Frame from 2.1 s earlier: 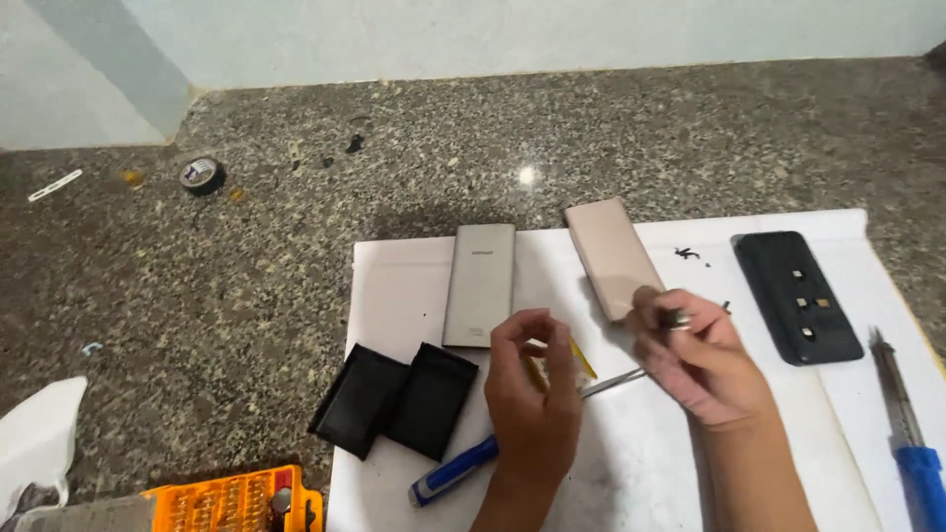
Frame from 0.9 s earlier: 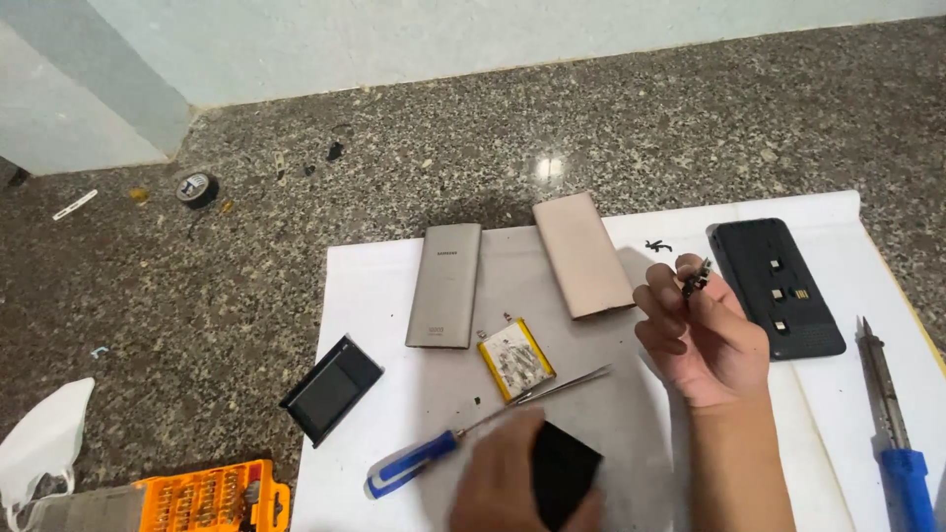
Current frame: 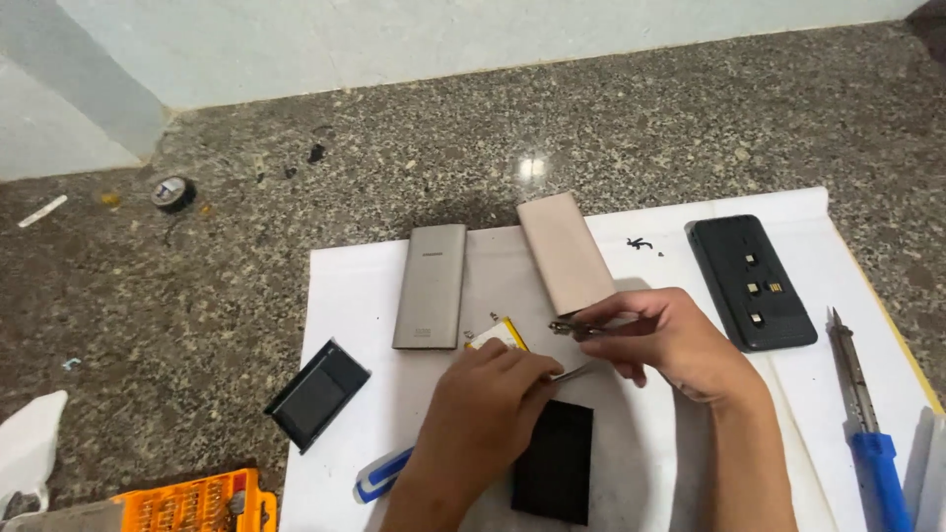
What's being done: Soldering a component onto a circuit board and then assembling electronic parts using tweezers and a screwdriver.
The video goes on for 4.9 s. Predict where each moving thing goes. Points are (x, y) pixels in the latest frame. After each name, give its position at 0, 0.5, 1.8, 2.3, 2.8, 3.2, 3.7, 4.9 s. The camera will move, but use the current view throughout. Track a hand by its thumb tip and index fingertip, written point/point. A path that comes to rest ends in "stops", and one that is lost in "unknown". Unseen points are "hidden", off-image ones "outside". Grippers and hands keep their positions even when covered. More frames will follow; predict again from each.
metal tweezers: (609, 324) (594, 339) (616, 289) (625, 293) (611, 310) (629, 312) (628, 311) (618, 307)
small circuit board: (568, 327) (573, 347) stops
black plastic casing half: (554, 461) (554, 461) (554, 461) (554, 461) (554, 461) (554, 461) (553, 456) (562, 408)
right hand: (584, 349)/(573, 328) (583, 352)/(565, 327) (630, 309)/(630, 315) (632, 306)/(634, 313) (624, 327)/(647, 326) (629, 304)/(638, 290) (635, 305)/(623, 287) (625, 286)/(619, 273)

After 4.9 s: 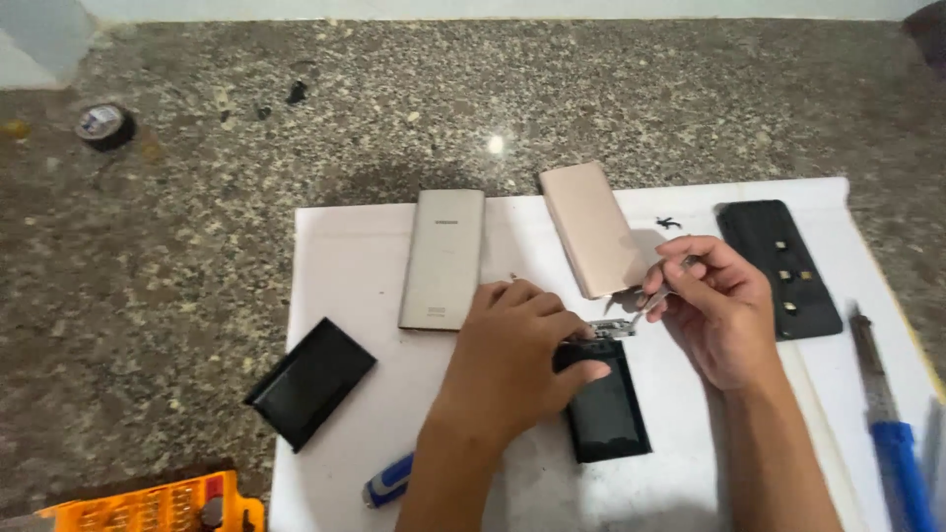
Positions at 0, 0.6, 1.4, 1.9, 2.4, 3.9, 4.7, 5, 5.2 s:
metal tweezers: (662, 291) (671, 272) (664, 282) (656, 288) (654, 288) (726, 269) (638, 303) stops
small circuit board: (608, 330) (614, 331) (615, 331) (613, 332) (614, 333) (668, 366) (605, 361) stops
left hand: (610, 373)/(585, 343) (598, 333)/(584, 336) (584, 329)/(585, 328) (596, 351)/(587, 330) (598, 349)/(586, 332) (600, 364)/(592, 317) (538, 324)/(582, 297) stops
right hand: (672, 268)/(665, 254) (675, 262)/(653, 250) (661, 283)/(667, 295) (652, 291)/(658, 299) (650, 291)/(658, 301) (709, 288)/(706, 287) (633, 294)/(628, 290) stops

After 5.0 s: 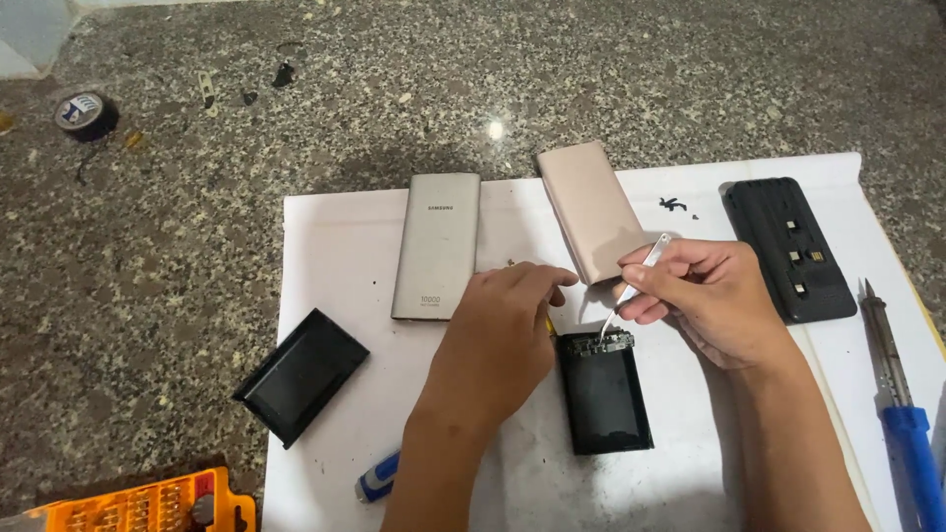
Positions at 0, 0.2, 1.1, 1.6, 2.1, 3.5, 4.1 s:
metal tweezers: (636, 282) (637, 280) (631, 283) (633, 281) (648, 279) (649, 310) (631, 309)
right hand: (628, 276)/(626, 270) (626, 275)/(625, 270) (620, 271)/(625, 265) (621, 272)/(625, 261) (647, 269)/(647, 265) (647, 320)/(644, 309) (617, 322)/(614, 316)

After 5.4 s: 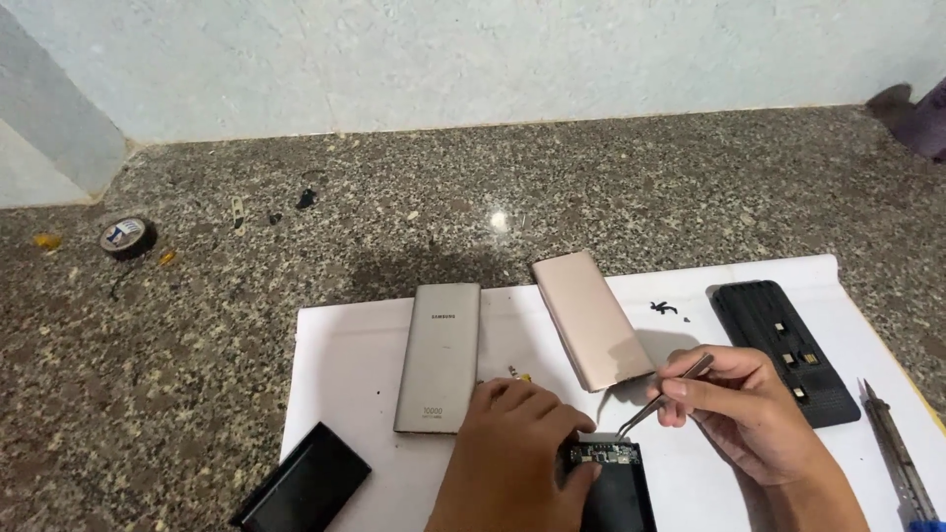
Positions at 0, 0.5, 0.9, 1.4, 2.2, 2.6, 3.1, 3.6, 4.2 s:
metal tweezers: (665, 393) (669, 393) (664, 402) (676, 399) (662, 402) (659, 407) (670, 411) (660, 447) (666, 423)
left hand: (594, 476)/(588, 434) (602, 477)/(594, 440) (605, 467)/(593, 441) (605, 468)/(592, 444) (604, 466)/(592, 440) (606, 482)/(595, 441) (601, 497)/(591, 444) (591, 483)/(592, 451) (593, 469)/(586, 444)
right hand: (672, 391)/(662, 376) (674, 389)/(663, 374) (664, 405)/(650, 389) (678, 402)/(666, 389) (663, 407)/(652, 393) (659, 409)/(652, 400) (677, 415)/(670, 411) (679, 450)/(678, 436) (682, 428)/(678, 404)

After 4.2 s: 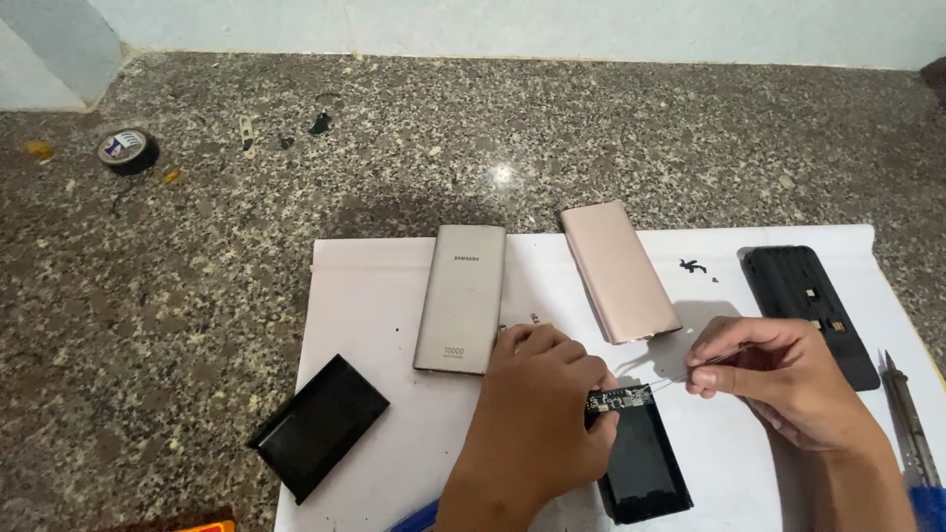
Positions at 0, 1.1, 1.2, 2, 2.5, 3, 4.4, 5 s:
metal tweezers: (683, 378) (706, 378) (705, 378) (699, 378) (679, 382) (670, 387) (667, 364) (696, 402)
black plastic casing half: (640, 457) (640, 457) (640, 457) (640, 457) (640, 457) (640, 457) (665, 415) (665, 417)
left hand: (611, 416)/(606, 392) (611, 414)/(604, 394) (611, 417)/(603, 395) (621, 418)/(602, 397) (619, 417)/(600, 400) (620, 413)/(602, 394) (624, 387)/(606, 373) (625, 386)/(605, 375)
right hand: (698, 383)/(697, 360) (704, 387)/(704, 379) (704, 390)/(707, 380) (702, 387)/(718, 382) (681, 392)/(694, 385) (677, 397)/(687, 385) (672, 377)/(659, 359) (668, 404)/(657, 381)

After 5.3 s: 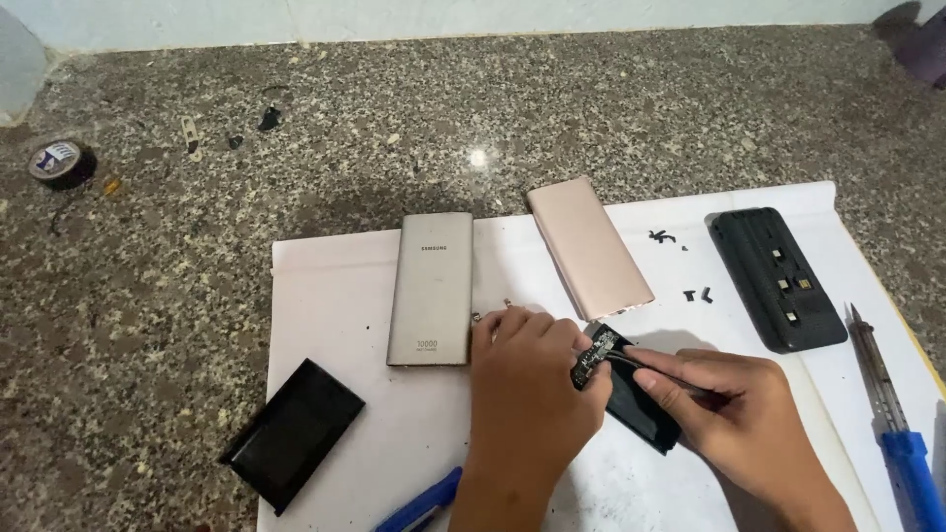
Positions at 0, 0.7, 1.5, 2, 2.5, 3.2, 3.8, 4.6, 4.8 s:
metal tweezers: (665, 374) (660, 380) (655, 376) (656, 377) (654, 374) (694, 378) (694, 379) (686, 379) (692, 374)
right hand: (644, 383)/(628, 353) (641, 387)/(627, 355) (646, 379)/(631, 358) (648, 381)/(635, 355) (646, 380)/(632, 355) (658, 374)/(641, 351) (655, 369)/(639, 348) stops

